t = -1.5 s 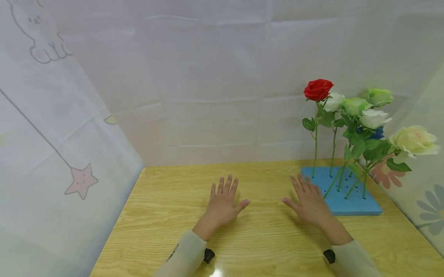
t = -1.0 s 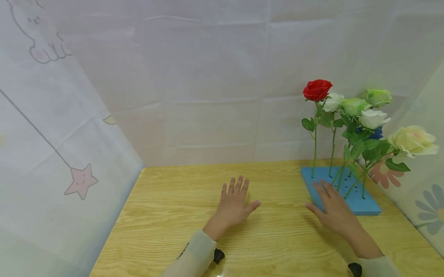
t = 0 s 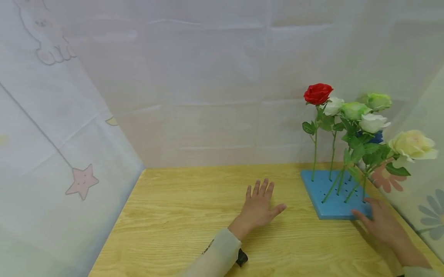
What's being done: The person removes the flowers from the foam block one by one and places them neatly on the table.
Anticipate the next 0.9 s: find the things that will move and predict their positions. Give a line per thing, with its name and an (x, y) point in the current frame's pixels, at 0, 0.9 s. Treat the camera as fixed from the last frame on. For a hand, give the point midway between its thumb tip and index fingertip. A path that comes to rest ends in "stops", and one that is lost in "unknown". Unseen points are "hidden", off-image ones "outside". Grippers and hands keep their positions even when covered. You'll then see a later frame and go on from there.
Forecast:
right hand: (352, 204) (352, 195)

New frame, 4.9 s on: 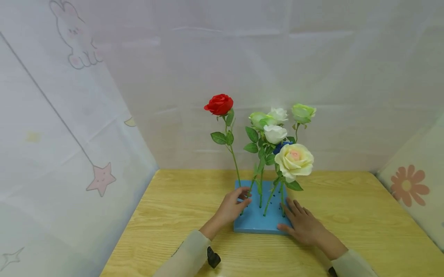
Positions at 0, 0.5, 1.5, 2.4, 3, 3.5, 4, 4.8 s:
white rose: (262, 164) (261, 164) (251, 159) (231, 156) (197, 157) (170, 160) (166, 165) (159, 173)
left hand: (246, 194) (246, 195) (241, 191) (225, 193) (193, 195) (169, 195) (159, 195) (149, 199)

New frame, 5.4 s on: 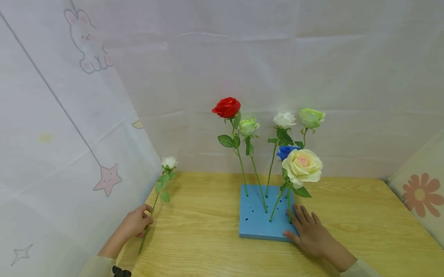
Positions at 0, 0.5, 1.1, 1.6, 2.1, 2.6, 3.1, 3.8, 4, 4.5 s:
white rose: (159, 192) (157, 200) (158, 204) stops
left hand: (146, 216) (144, 219) (141, 221) (141, 221) (166, 207) (205, 202) (238, 207) (266, 204) (269, 204) (273, 205)

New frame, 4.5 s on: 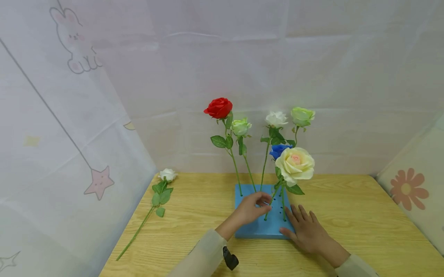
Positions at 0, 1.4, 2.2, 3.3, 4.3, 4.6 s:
large cream rose: (282, 182) (277, 179) (265, 167) (227, 177) (185, 187) (180, 189)
left hand: (267, 203) (267, 201) (256, 199) (221, 212) (175, 217) (171, 218)

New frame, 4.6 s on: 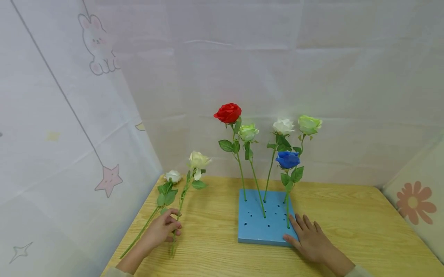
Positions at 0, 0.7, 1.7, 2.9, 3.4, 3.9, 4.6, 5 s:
large cream rose: (186, 190) (178, 199) (175, 207) stops
left hand: (176, 219) (166, 223) (164, 224) (183, 212) (203, 209) (228, 209) (259, 207) (277, 205)

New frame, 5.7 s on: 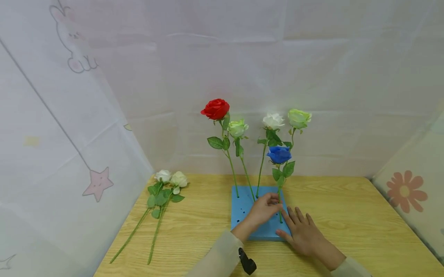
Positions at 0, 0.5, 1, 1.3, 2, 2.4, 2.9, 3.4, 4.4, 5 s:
blue rose: (280, 179) (282, 180) (287, 181) (286, 180) (281, 174) (280, 171) (266, 172) (245, 180) (209, 189) (190, 194)
left hand: (276, 201) (279, 203) (280, 203) (280, 202) (279, 195) (278, 194) (265, 195) (243, 200) (205, 210) (186, 213)

